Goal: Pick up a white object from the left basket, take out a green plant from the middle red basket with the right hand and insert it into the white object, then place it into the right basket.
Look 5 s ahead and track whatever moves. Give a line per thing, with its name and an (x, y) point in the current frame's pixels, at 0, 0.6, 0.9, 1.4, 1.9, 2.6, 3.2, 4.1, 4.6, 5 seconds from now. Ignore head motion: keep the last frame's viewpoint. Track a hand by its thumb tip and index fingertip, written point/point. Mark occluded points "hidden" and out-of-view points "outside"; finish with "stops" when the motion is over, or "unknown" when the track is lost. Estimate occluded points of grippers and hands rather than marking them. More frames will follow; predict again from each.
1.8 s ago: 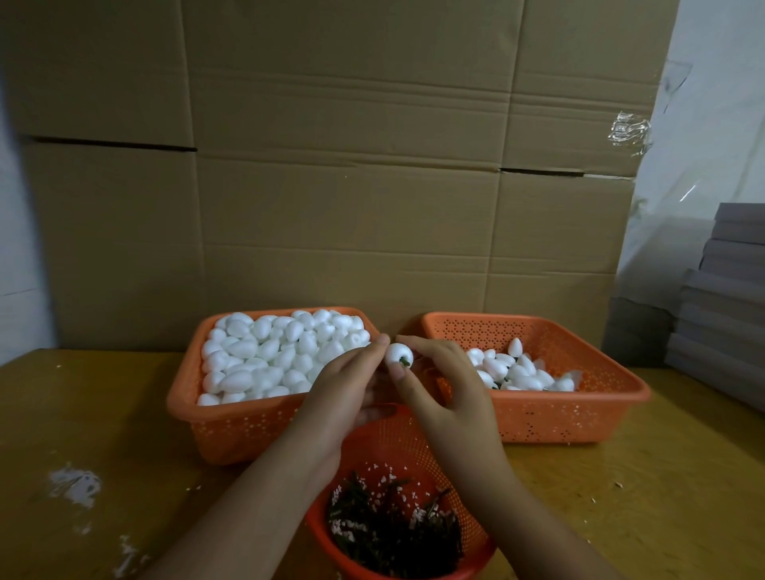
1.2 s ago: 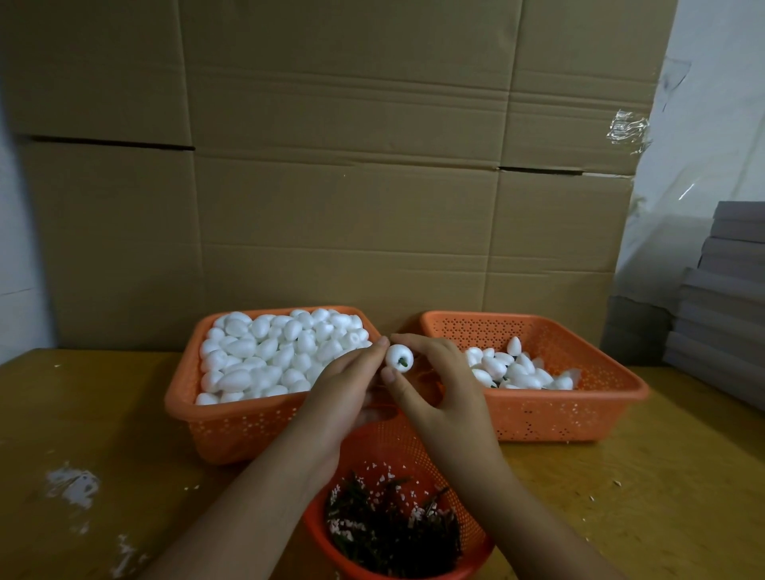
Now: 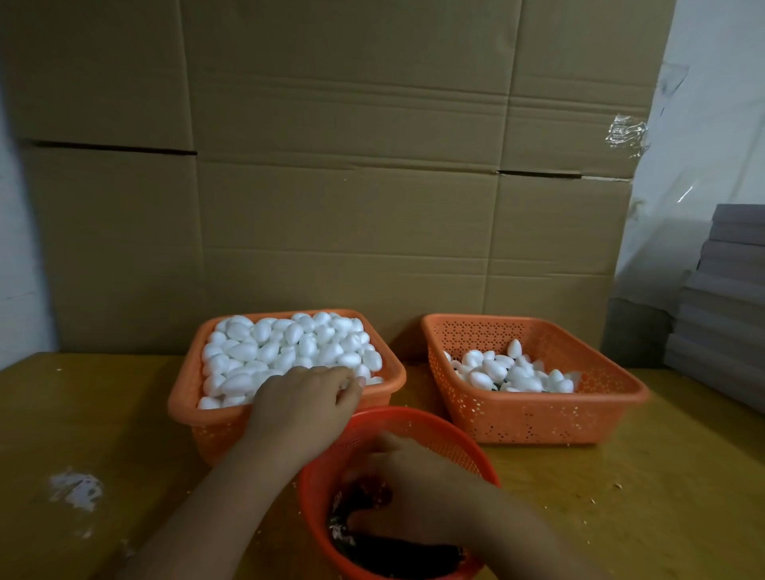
white foam bud: hidden hidden hidden hidden hidden hidden hidden (332, 379) (404, 383) (415, 398)
left hand: (360, 369)/(346, 391) (368, 378)/(335, 392) (369, 377)/(338, 385) (372, 373)/(345, 390) (372, 376)/(349, 382) (374, 382)/(345, 394) (372, 397)/(347, 387) (350, 378)/(352, 385) (400, 352)/(419, 366) (414, 377)/(418, 385)
right hand: (344, 510)/(330, 469) (361, 500)/(347, 484) (364, 493)/(347, 484) stops

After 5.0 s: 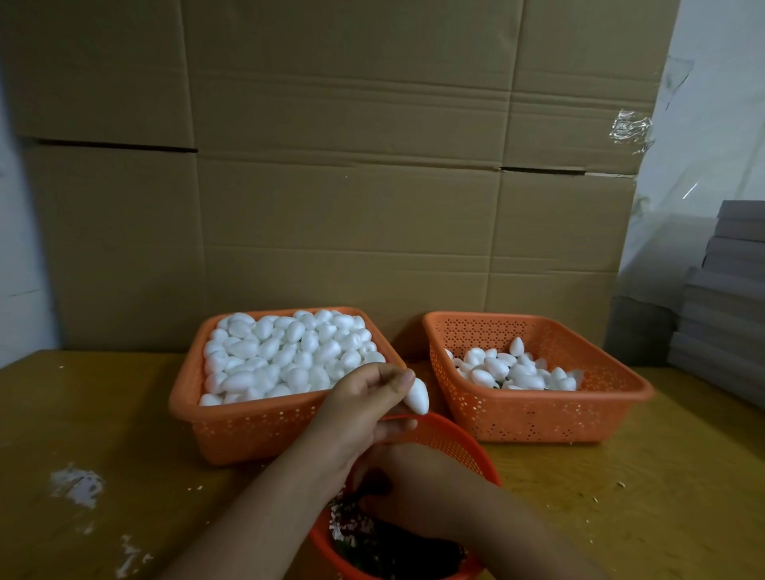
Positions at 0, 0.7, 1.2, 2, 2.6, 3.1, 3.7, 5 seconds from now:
white foam bud: (416, 396) (409, 395) (408, 378) (393, 384) (408, 382) (404, 383) (403, 391) (379, 366)
left hand: (415, 374)/(419, 382) (416, 366)/(430, 385) (414, 376)/(412, 368) (394, 350)/(407, 366) (407, 376)/(414, 362) (411, 400)/(413, 374) (407, 413)/(423, 375) (374, 331)/(403, 368)
right hand: (361, 488)/(347, 480) (359, 487)/(347, 476) (359, 486)/(346, 478) (360, 489)/(347, 477) (359, 487)/(349, 473) (358, 484)/(351, 471) (360, 481)/(353, 465) (360, 487)/(347, 475)

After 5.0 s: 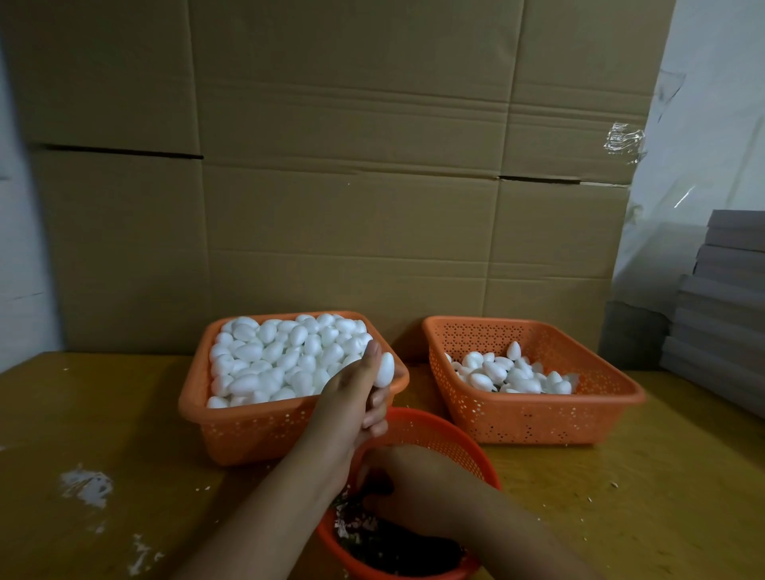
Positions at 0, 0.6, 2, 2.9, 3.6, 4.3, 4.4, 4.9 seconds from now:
white foam bud: (384, 370) (377, 374) (362, 364) (372, 352) (388, 359) (383, 359) (392, 351) (419, 331)
small green plant stem: hidden hidden (394, 359) (389, 361) (403, 365) (402, 370) (407, 364) (421, 354)
left hand: (379, 337)/(407, 372) (364, 345)/(399, 371) (343, 340)/(384, 369) (353, 325)/(381, 345) (369, 332)/(400, 359) (363, 334)/(393, 353) (357, 334)/(394, 347) (403, 363)/(422, 365)
right hand: (364, 487)/(351, 476) (369, 471)/(356, 460) (410, 364)/(393, 356) (405, 369)/(404, 366) (409, 368)/(409, 373) (405, 376)/(404, 377) (414, 367)/(409, 373) (418, 354)/(408, 369)

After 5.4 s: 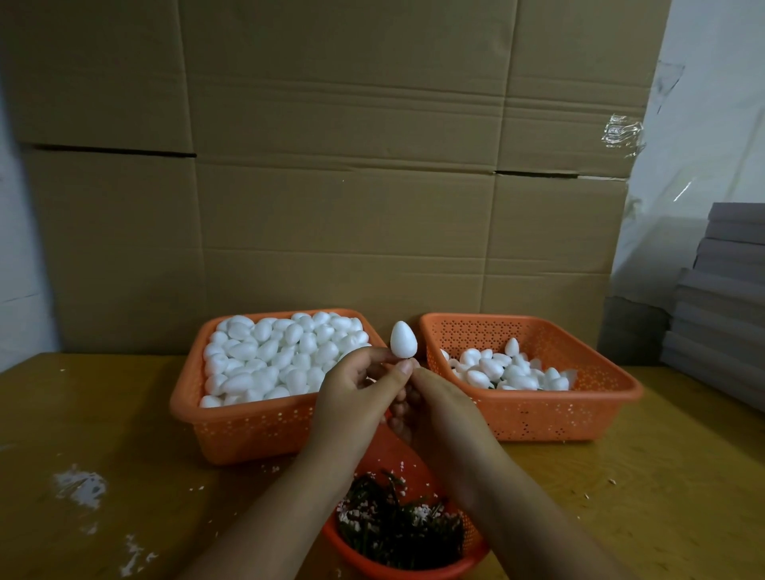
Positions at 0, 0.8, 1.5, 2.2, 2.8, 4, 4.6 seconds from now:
white foam bud: (403, 340) (394, 351) (392, 364) (397, 362) (399, 365) (399, 359) (480, 354)
left hand: (409, 361)/(413, 361) (380, 337)/(398, 348) (389, 369)/(399, 346) (389, 355)/(396, 347) (391, 356)/(397, 347) (392, 356)/(398, 341) (324, 360)/(329, 361)
right hand: (400, 362)/(378, 380) (417, 359)/(413, 360) (418, 355)/(414, 382) (421, 363)/(411, 355) (417, 360)/(409, 359) (419, 357)/(412, 362) (495, 352)/(496, 343)

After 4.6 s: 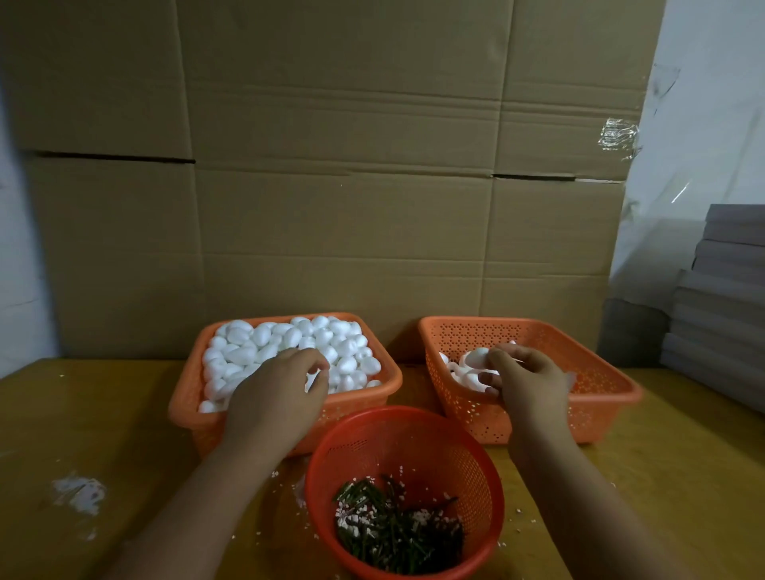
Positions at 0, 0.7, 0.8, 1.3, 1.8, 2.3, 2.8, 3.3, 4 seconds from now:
white foam bud: hidden hidden hidden hidden hidden (330, 364) (391, 383) (392, 394) (411, 387)
left hand: (322, 364)/(328, 365) (364, 399)/(350, 373) (362, 404)/(347, 378) (362, 407)/(334, 403) (359, 400)/(337, 393) (347, 365)/(352, 359) (409, 381)/(402, 379) (389, 368)/(400, 396) (419, 386)/(416, 376)
right hand: (493, 355)/(493, 346) (353, 467)/(337, 468) (351, 469)/(335, 470) (351, 475)/(335, 478) (352, 478)/(334, 479) (350, 479)/(334, 478) (356, 473)/(343, 464) (362, 486)/(353, 475) (359, 481)/(351, 467)

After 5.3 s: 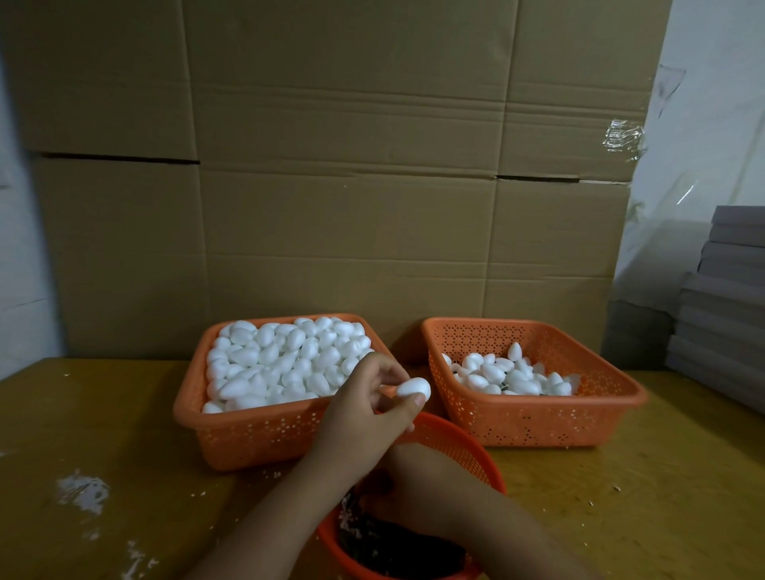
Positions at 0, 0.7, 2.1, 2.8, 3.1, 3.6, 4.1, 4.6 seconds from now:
white foam bud: (414, 390) (404, 384) (398, 386) (397, 383) (398, 388) (397, 388) (402, 392) (385, 349)
left hand: (422, 392)/(413, 384) (416, 389)/(413, 363) (396, 377)/(413, 372) (407, 376)/(412, 378) (425, 384)/(406, 377) (405, 394)/(417, 369) (402, 364)/(416, 387) (383, 345)/(402, 331)
right hand: (365, 482)/(356, 465) (364, 482)/(353, 468) (360, 493)/(360, 485) (362, 493)/(370, 484) (356, 496)/(366, 485) (357, 495)/(363, 481) (355, 496)/(367, 483) (350, 500)/(368, 486)

